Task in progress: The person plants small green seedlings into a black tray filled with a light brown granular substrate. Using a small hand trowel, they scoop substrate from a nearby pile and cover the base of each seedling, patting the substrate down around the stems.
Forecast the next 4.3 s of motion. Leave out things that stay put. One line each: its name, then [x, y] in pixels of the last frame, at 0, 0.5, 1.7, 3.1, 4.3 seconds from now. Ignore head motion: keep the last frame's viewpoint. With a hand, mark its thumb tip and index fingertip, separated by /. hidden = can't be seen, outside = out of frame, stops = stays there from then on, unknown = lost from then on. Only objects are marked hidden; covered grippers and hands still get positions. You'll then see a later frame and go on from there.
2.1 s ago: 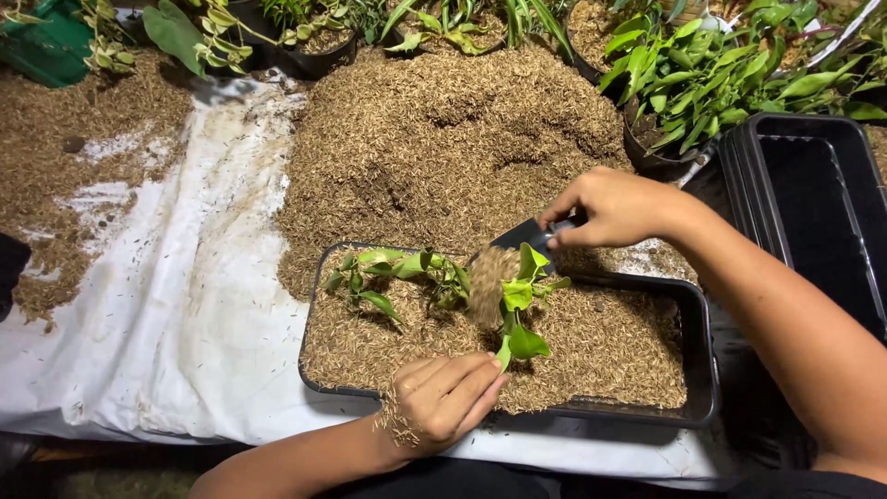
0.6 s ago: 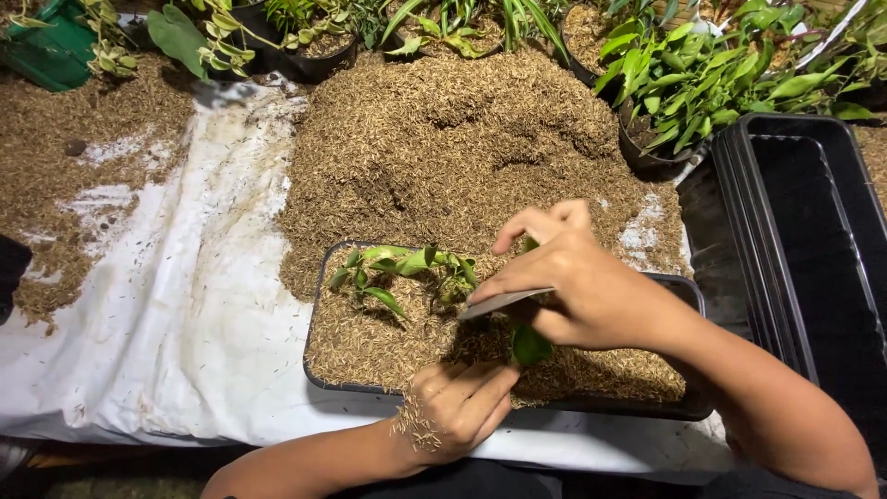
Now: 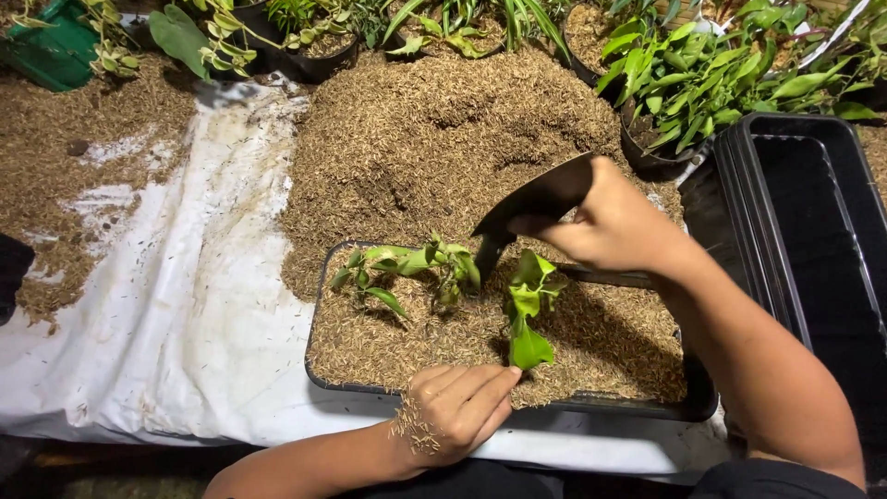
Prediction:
small dark hand trowel: [534, 202] [557, 186] [527, 217] [542, 271] [530, 298]
left hand: [511, 388]/[516, 373] [509, 385]/[516, 374] [511, 381]/[499, 397] stops
right hand: [515, 223]/[493, 219] [537, 208]/[516, 200] [520, 231]/[490, 234] [580, 304]/[551, 274] [586, 323]/[548, 303]

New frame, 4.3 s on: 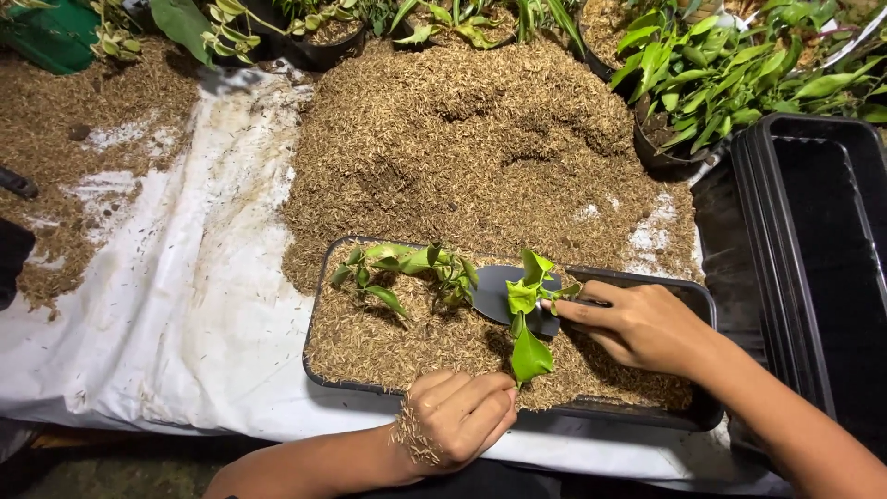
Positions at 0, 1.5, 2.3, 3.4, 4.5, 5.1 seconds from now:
small dark hand trowel: [534, 299] [654, 352] [550, 206] [600, 383] [550, 371] [542, 395]
bright green broad-leaf seedling: [528, 308] [507, 297] stops
left hand: [515, 392]/[503, 400] [235, 240]/[238, 243] [323, 252]/[356, 234] [326, 244]/[361, 236] stops
right hand: [590, 327]/[551, 305] [719, 390]/[671, 348] [567, 224]/[548, 208] [645, 407]/[599, 379] [608, 400]/[569, 366] [614, 410]/[565, 389]

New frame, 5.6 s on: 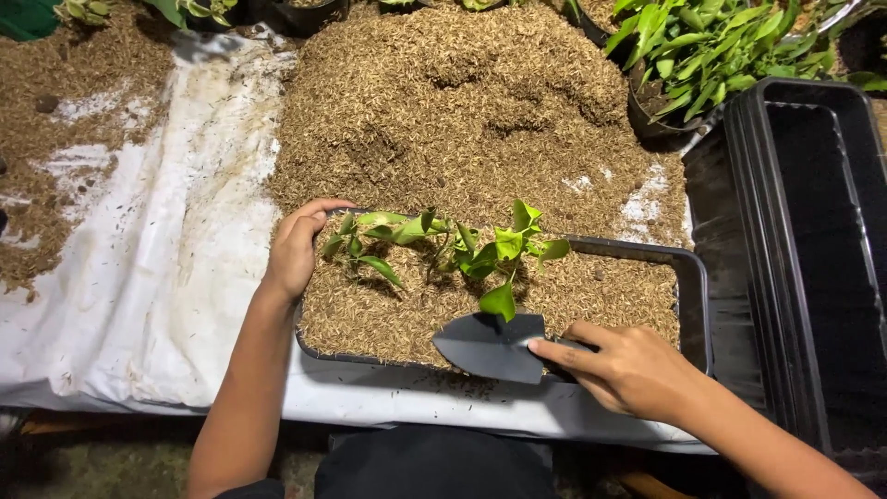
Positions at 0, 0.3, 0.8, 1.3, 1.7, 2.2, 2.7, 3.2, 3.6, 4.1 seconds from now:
small dark hand trowel: [513, 349] [526, 338] [508, 370] [511, 344] [543, 330] [531, 354] [544, 344] [617, 195] [581, 183] [625, 315]
right hand: [574, 368]/[533, 342] [581, 355]/[542, 330] [584, 371]/[534, 363] [568, 372]/[531, 340] [602, 348]/[562, 324] [599, 361]/[558, 346] [601, 362]/[563, 338] [651, 203]/[624, 190] [629, 201]/[605, 180] [690, 341]/[654, 312]

